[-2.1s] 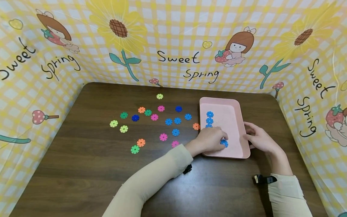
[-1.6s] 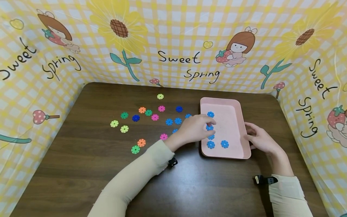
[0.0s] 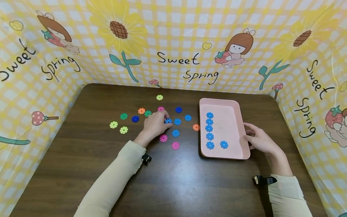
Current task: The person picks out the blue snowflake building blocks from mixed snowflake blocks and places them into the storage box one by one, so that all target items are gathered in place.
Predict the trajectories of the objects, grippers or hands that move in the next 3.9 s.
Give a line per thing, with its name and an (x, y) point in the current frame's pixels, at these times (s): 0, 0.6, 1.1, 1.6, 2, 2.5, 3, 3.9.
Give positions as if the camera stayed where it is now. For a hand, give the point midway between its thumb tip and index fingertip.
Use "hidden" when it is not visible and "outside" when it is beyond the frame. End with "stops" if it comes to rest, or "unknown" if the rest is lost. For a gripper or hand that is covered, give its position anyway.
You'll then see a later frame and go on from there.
blue snowflake block: (169, 122) (171, 120) (190, 119) (213, 128) (221, 134) (223, 135) stops
left hand: (165, 122) (168, 120) (186, 120) (208, 129) (217, 134) (219, 136) (219, 132) (174, 131)

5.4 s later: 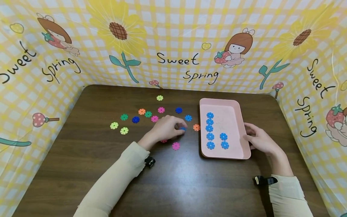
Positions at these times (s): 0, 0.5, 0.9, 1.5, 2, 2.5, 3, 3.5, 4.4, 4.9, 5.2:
blue snowflake block: (183, 128) (203, 125) (222, 124) (226, 126) (223, 129) stops
blue snowflake block: (178, 122) (178, 122) (178, 122) (178, 122) (178, 122) (178, 122) (178, 122) (178, 122) (179, 121) (192, 118) (203, 117)
left hand: (180, 129) (199, 125) (218, 124) (222, 127) (221, 124) (207, 119) (182, 117) (174, 121) (176, 123) (188, 118) (199, 117)

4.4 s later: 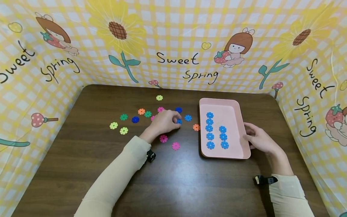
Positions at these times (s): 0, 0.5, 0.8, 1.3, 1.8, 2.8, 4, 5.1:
blue snowflake block: (178, 121) (192, 117) (203, 117) (218, 120) (222, 121) stops
left hand: (176, 123) (188, 118) (199, 117) (212, 119) (217, 120) (210, 113) (184, 118) (185, 118)

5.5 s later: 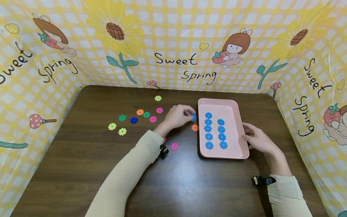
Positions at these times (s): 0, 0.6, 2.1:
blue snowflake block: (194, 118) (208, 111) (220, 115)
left hand: (188, 115) (202, 109) (215, 114)

